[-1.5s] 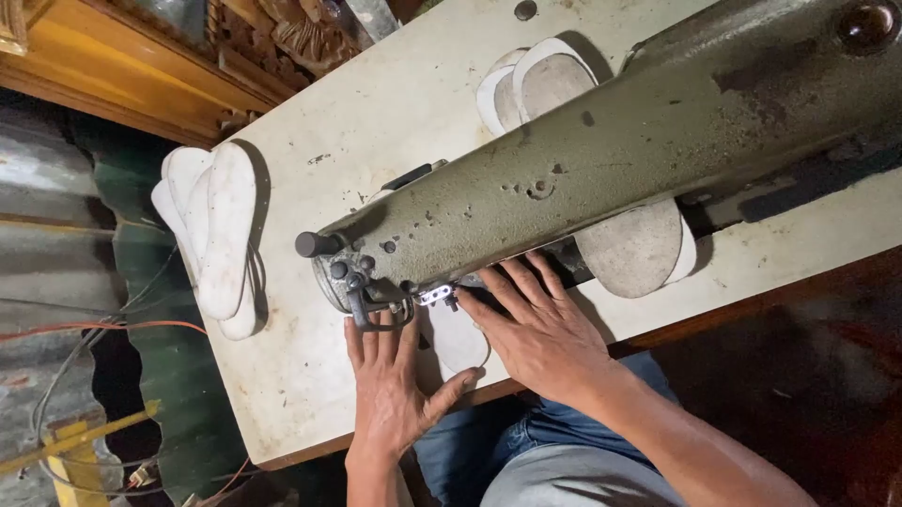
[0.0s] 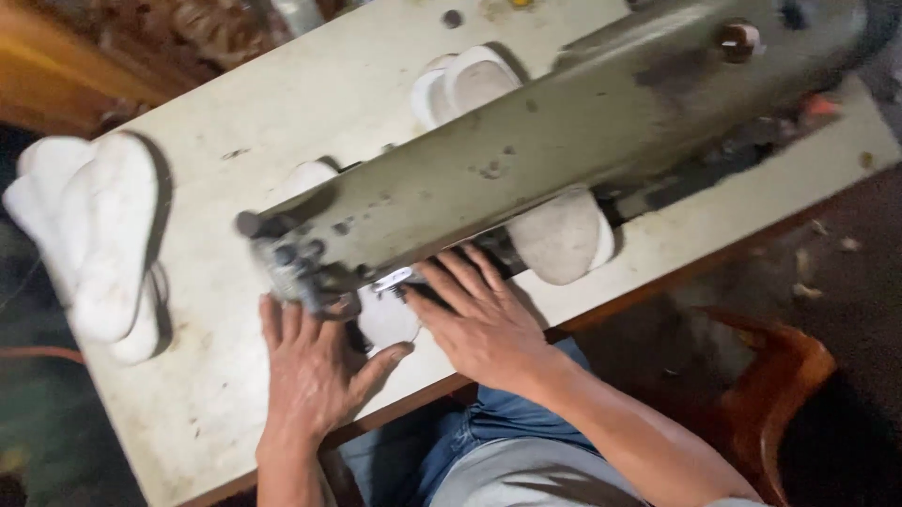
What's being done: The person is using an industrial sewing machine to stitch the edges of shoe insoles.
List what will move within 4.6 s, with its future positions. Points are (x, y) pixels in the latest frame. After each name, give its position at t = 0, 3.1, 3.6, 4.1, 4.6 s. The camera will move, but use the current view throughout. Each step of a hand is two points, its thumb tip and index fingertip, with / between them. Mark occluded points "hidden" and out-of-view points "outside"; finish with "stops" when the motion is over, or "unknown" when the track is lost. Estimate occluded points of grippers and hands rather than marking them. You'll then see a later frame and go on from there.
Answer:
white shoe insole: (352, 258) (319, 221) (316, 218) (304, 221) (304, 220)
left hand: (405, 355)/(348, 294) (373, 311)/(335, 259) (371, 308)/(340, 257) (356, 309)/(322, 256) (366, 305)/(333, 264)

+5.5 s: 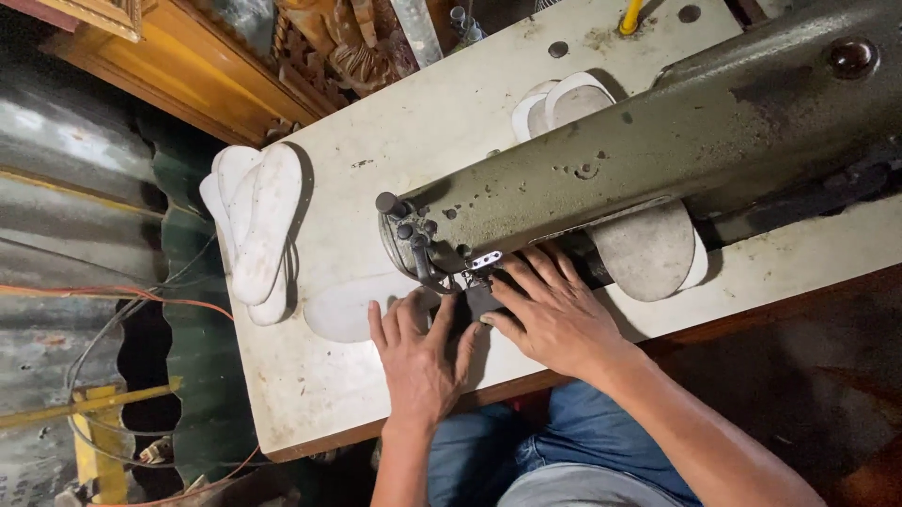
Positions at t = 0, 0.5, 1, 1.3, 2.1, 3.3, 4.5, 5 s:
white shoe insole: (383, 306) (411, 346) (465, 348) (467, 353) (460, 338) (457, 314) (453, 299) (450, 291)
left hand: (475, 324)/(449, 291) (478, 336)/(459, 298) (494, 390)/(462, 338) (498, 441)/(470, 387) (486, 422)/(459, 371) (474, 402)/(452, 355) (474, 379)/(447, 338) (472, 371)/(444, 331)
right hand: (489, 321)/(492, 281) (498, 316)/(486, 276) stops

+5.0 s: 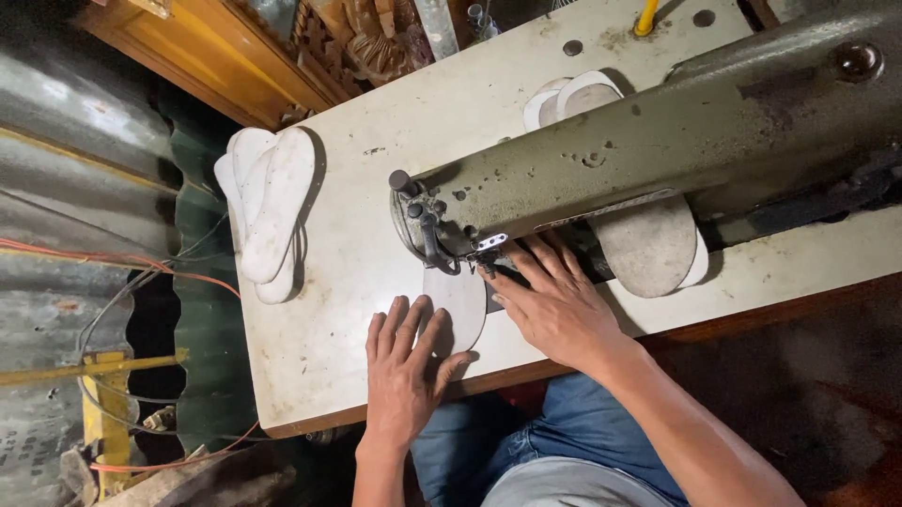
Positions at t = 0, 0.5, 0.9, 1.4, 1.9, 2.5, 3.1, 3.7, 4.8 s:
white shoe insole: (451, 277) (451, 268) (448, 258) (442, 247) (439, 239) (436, 239) (429, 235) (418, 235) (405, 226)
left hand: (468, 357)/(443, 315) (468, 350)/(445, 306) (468, 342)/(442, 297) (464, 332)/(439, 289) (464, 323)/(437, 280) (450, 322)/(442, 286) (455, 312)/(442, 279) (468, 305)/(439, 273) (464, 288)/(433, 251)
right hand: (503, 303)/(481, 266) (503, 304)/(483, 269) (504, 302)/(490, 276) (502, 302)/(491, 277) (502, 302)/(487, 274) (503, 303)/(493, 276) stops

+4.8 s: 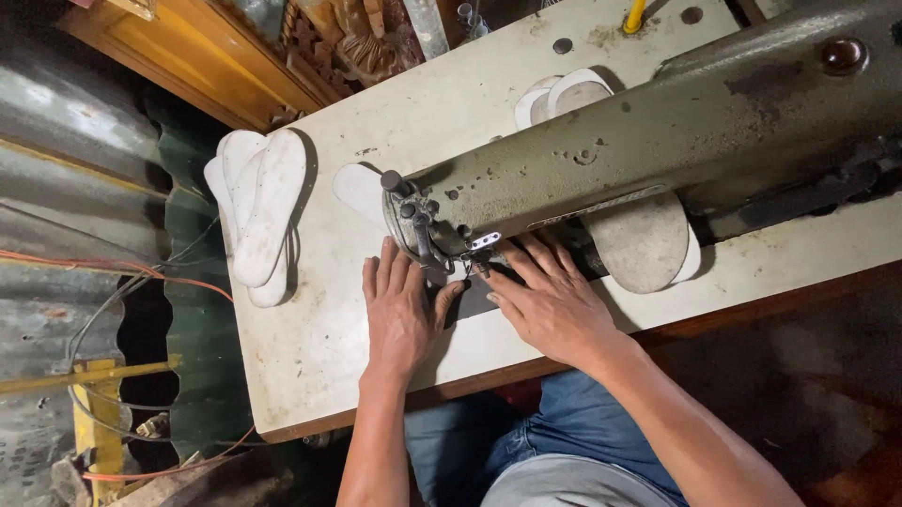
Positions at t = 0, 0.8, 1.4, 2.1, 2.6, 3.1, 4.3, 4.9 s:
white shoe insole: (400, 227) (390, 283) (405, 318) (432, 328) (459, 333) (458, 319) (453, 303) (457, 296)
left hand: (460, 288)/(429, 251) (457, 311)/(429, 279) (445, 329)/(421, 295) (448, 409)/(416, 375) (470, 412)/(473, 392) (499, 413)/(463, 343) (486, 398)/(452, 320) (503, 385)/(466, 309)

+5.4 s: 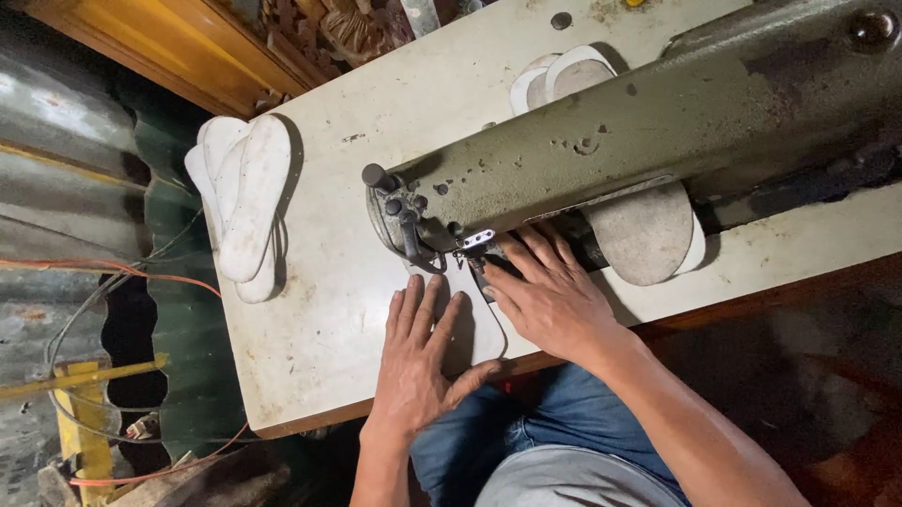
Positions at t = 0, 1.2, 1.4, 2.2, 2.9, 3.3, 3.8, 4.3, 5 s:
white shoe insole: (451, 280) (440, 260) (439, 256) (438, 233) (435, 219) (436, 211) (428, 202) (416, 198) (402, 208)
left hand: (498, 367)/(461, 292) (485, 345)/(453, 273) (485, 340)/(451, 270) (477, 326)/(441, 259) (478, 312)/(441, 244) (474, 301)/(438, 240) (451, 297)/(432, 270) (449, 290)/(425, 263) (455, 281)/(418, 233)

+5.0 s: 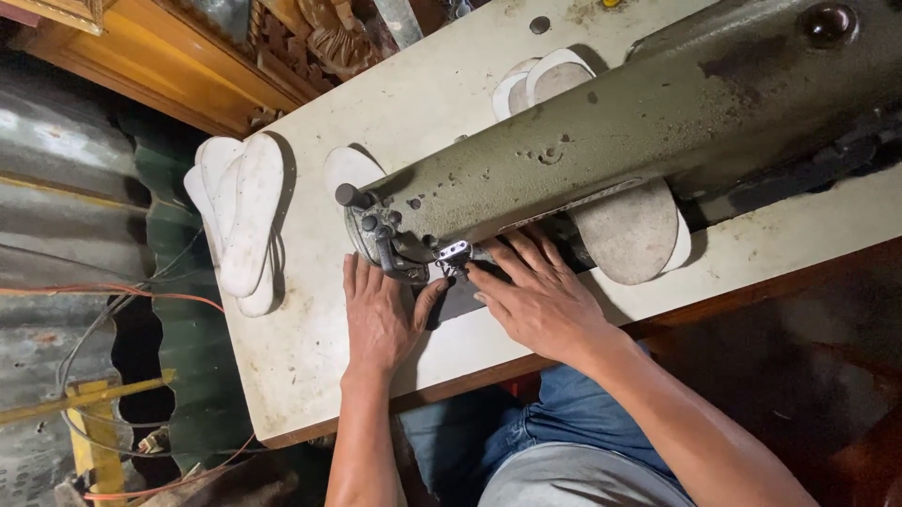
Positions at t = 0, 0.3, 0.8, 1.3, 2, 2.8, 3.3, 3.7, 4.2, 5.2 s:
white shoe insole: (390, 218) (374, 236) (368, 285) (379, 331) (442, 338) (451, 323) (442, 308) (437, 298) (434, 288) (426, 268)
left hand: (446, 287)/(408, 242) (433, 291)/(407, 264) (450, 317)/(414, 281) (463, 340)/(431, 292) (472, 370)/(446, 323) (479, 400)/(456, 344) (463, 391)/(442, 333) (458, 381)/(436, 326) (457, 366)/(433, 313) (444, 354)/(423, 306)

